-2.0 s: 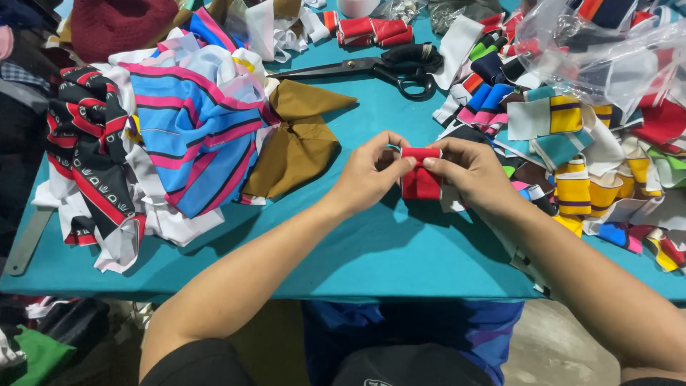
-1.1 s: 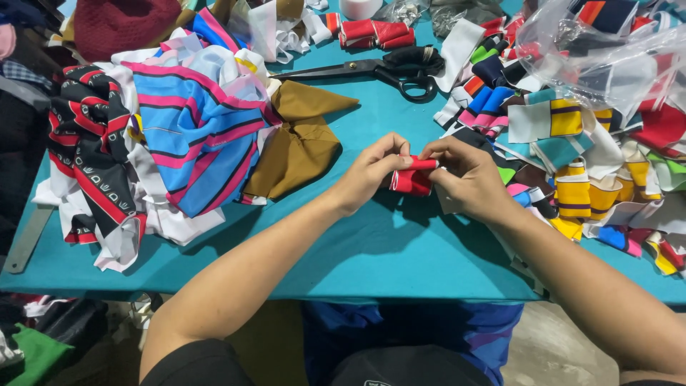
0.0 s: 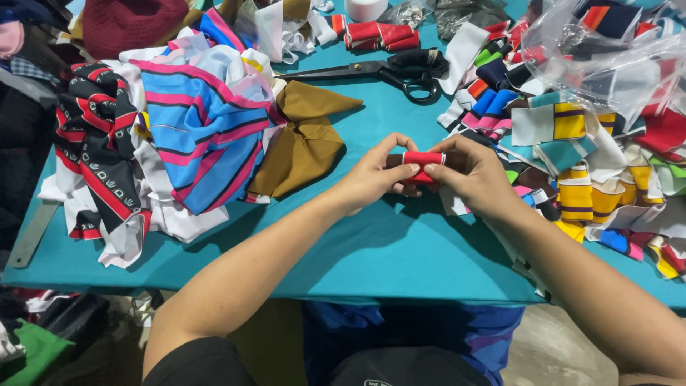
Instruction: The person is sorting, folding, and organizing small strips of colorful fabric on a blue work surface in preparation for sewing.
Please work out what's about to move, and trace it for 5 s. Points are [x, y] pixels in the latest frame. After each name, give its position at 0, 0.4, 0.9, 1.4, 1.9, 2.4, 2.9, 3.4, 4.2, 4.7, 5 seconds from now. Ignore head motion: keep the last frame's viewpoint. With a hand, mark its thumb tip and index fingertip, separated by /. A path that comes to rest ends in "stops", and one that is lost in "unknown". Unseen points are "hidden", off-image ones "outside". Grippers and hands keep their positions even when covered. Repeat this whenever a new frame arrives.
red fabric strip with white edges: [423, 166] [419, 165] [424, 163] [432, 174] [406, 159] [423, 170] [430, 175] [524, 150] [558, 75] [581, 26] [581, 26]
left hand: [416, 166]/[421, 153] [416, 166]/[411, 152] [427, 165]/[415, 162] [435, 169]/[418, 185] [416, 157]/[406, 181] [427, 165]/[403, 189] [434, 175]/[413, 194] [498, 148]/[486, 166] [469, 154]/[452, 162] [467, 162]/[457, 165] [468, 165]/[456, 166]
right hand: [427, 168]/[425, 154] [424, 178]/[419, 155] [426, 166]/[422, 157] [446, 148]/[436, 129] [413, 141]/[394, 149] [429, 187]/[418, 171] [438, 189]/[432, 173] [532, 169]/[553, 159] [581, 30]/[584, 28] [526, 210]/[510, 165] [545, 239]/[547, 203]

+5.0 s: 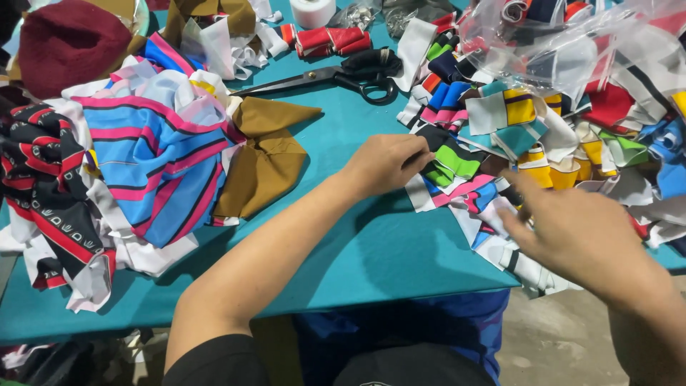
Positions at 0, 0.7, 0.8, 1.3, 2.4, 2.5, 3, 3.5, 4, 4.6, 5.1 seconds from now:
white fabric strips with black stripe: [523, 267] [552, 267] [541, 249] [440, 161] [356, 156] [360, 157] [373, 163] [380, 157] [373, 162] [386, 163] [378, 161]
pink, blue and white fabric strip: [467, 193] [467, 193] [467, 193] [467, 193] [480, 186] [477, 186] [481, 179] stops
green fabric strip with black stripe: [452, 165] [452, 165] [452, 165] hidden [492, 116] [492, 123] [476, 143] stops
left hand: [430, 159]/[420, 161] [517, 255]/[544, 244] [520, 230]/[533, 223] [401, 155]/[415, 149] [348, 136]/[358, 138] [353, 143]/[360, 133] [368, 162]/[372, 135] [357, 141]/[358, 143] [365, 148]/[364, 154] [360, 145]/[359, 151] [348, 134]/[347, 134]
right hand: [510, 224]/[509, 187] [567, 241]/[571, 240] [557, 263]/[562, 239] [497, 248]/[497, 217] [475, 170]/[474, 154] [469, 176]/[469, 156] [372, 176]/[372, 132] [403, 137]/[399, 139] [381, 178]/[380, 152] [381, 186]/[392, 174] [383, 178]/[385, 178]

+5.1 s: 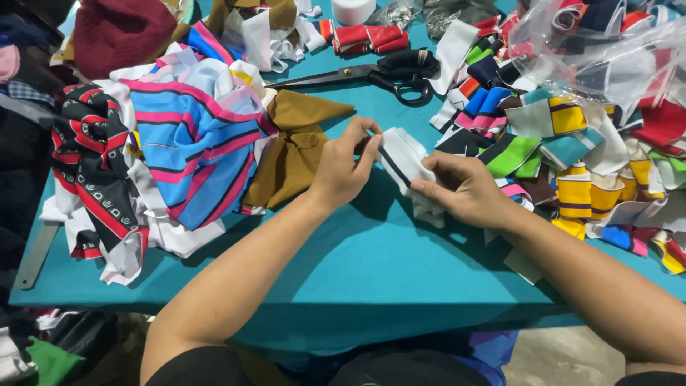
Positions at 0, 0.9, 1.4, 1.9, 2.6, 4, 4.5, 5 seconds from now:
white fabric strips with black stripe: [408, 166] [418, 182] [421, 183] [411, 184] [411, 183] [428, 158] [434, 142] [397, 181]
left hand: [379, 137]/[378, 136] [388, 159]/[411, 153] [395, 161]/[419, 157] [407, 175]/[423, 161] [384, 160]/[406, 148] [439, 118]/[457, 108] [392, 88]/[412, 62] [317, 177]/[322, 134]
right hand: [411, 183]/[413, 183] [419, 176]/[409, 172] [422, 173]/[415, 167] [424, 170]/[417, 175] [426, 172]/[410, 168] [420, 169]/[429, 127] [443, 174]/[432, 157] [412, 180]/[414, 177]

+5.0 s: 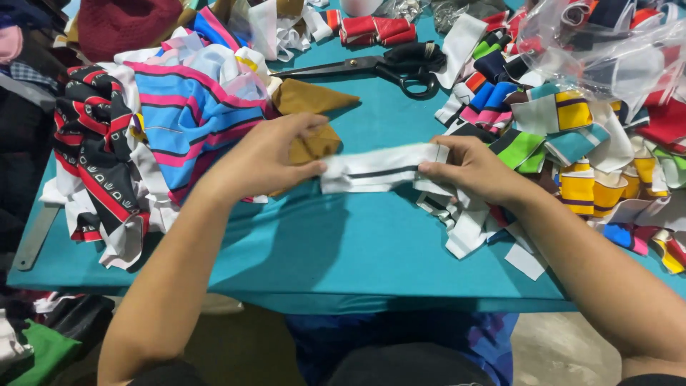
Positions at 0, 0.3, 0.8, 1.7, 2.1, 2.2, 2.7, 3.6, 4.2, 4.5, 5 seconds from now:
white fabric strips with black stripe: [402, 172] [420, 172] [394, 153] [416, 175] [398, 166] [402, 166] [431, 148] [437, 171] [412, 157] [405, 153] [405, 156]
left hand: [321, 165]/[328, 121] [408, 172]/[416, 138] [344, 133]/[352, 131] [392, 157]/[381, 164] [378, 131]/[389, 142] [371, 126]/[388, 135] [344, 104]/[361, 111] [431, 182]/[440, 149] [380, 147]/[372, 138] [375, 139]/[373, 138] [383, 150]/[377, 143]
right hand: [416, 171]/[418, 169] [418, 179]/[418, 177] [422, 171]/[415, 171] [451, 162]/[450, 161] [419, 192]/[407, 167] [423, 188]/[416, 186] [488, 188]/[475, 188] [465, 176]/[449, 172] [462, 122]/[461, 117] [456, 134]/[459, 128] [454, 127]/[453, 111]

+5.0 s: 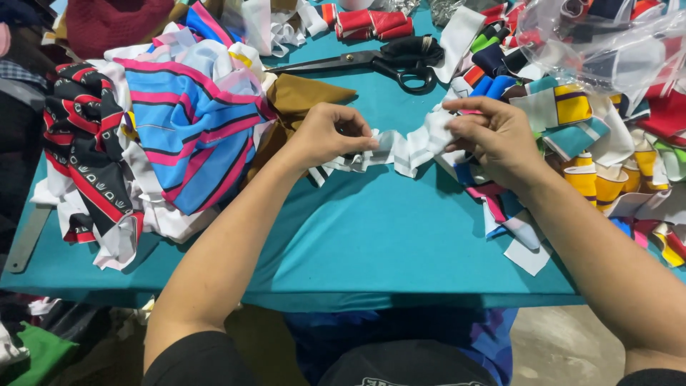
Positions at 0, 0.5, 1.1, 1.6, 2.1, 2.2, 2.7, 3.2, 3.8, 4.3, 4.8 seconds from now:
white fabric strips with black stripe: [401, 150] [397, 154] [399, 143] [398, 140] [412, 145] [415, 144] [410, 143] [416, 144] [418, 142] [412, 144] [406, 144]
left hand: [378, 145]/[373, 137] [397, 145]/[393, 138] [387, 137]/[387, 135] [367, 97]/[363, 106] [402, 128]/[395, 131] [402, 129]/[396, 132] [402, 124]/[394, 128] [416, 146]/[414, 147] [413, 137]/[419, 137] [407, 143]/[403, 139] [400, 141]/[406, 137]
right hand: [450, 120]/[449, 104] [409, 155]/[402, 146] [407, 164]/[396, 159] [442, 119]/[449, 102] [431, 154]/[435, 126] [441, 147]/[445, 129] [413, 146]/[416, 138] [418, 137]/[415, 135] [420, 134]/[416, 131] [415, 147]/[414, 138] [440, 124]/[441, 117]

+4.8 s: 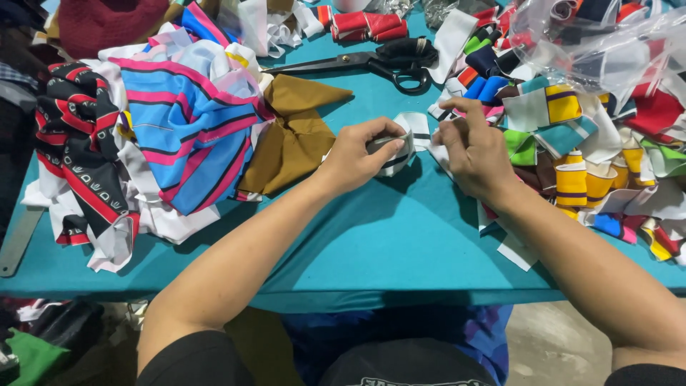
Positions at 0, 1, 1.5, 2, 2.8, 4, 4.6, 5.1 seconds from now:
white fabric strips with black stripe: [405, 144] [411, 144] [413, 142] [411, 155] [409, 155] [469, 159] [473, 162] [488, 156]
left hand: [399, 141]/[405, 137] [402, 139]/[406, 138] [408, 141]/[412, 138] [414, 142]/[415, 138] [415, 141]/[408, 139] [391, 176]/[393, 164] [389, 202]/[388, 186] [375, 181]/[350, 175]
right hand: [438, 124]/[439, 117] [422, 134]/[420, 136] [430, 126]/[428, 125] [415, 143]/[410, 143] [417, 145]/[410, 152] [563, 134]/[562, 129] [589, 135]/[587, 137] [624, 133]/[631, 128]

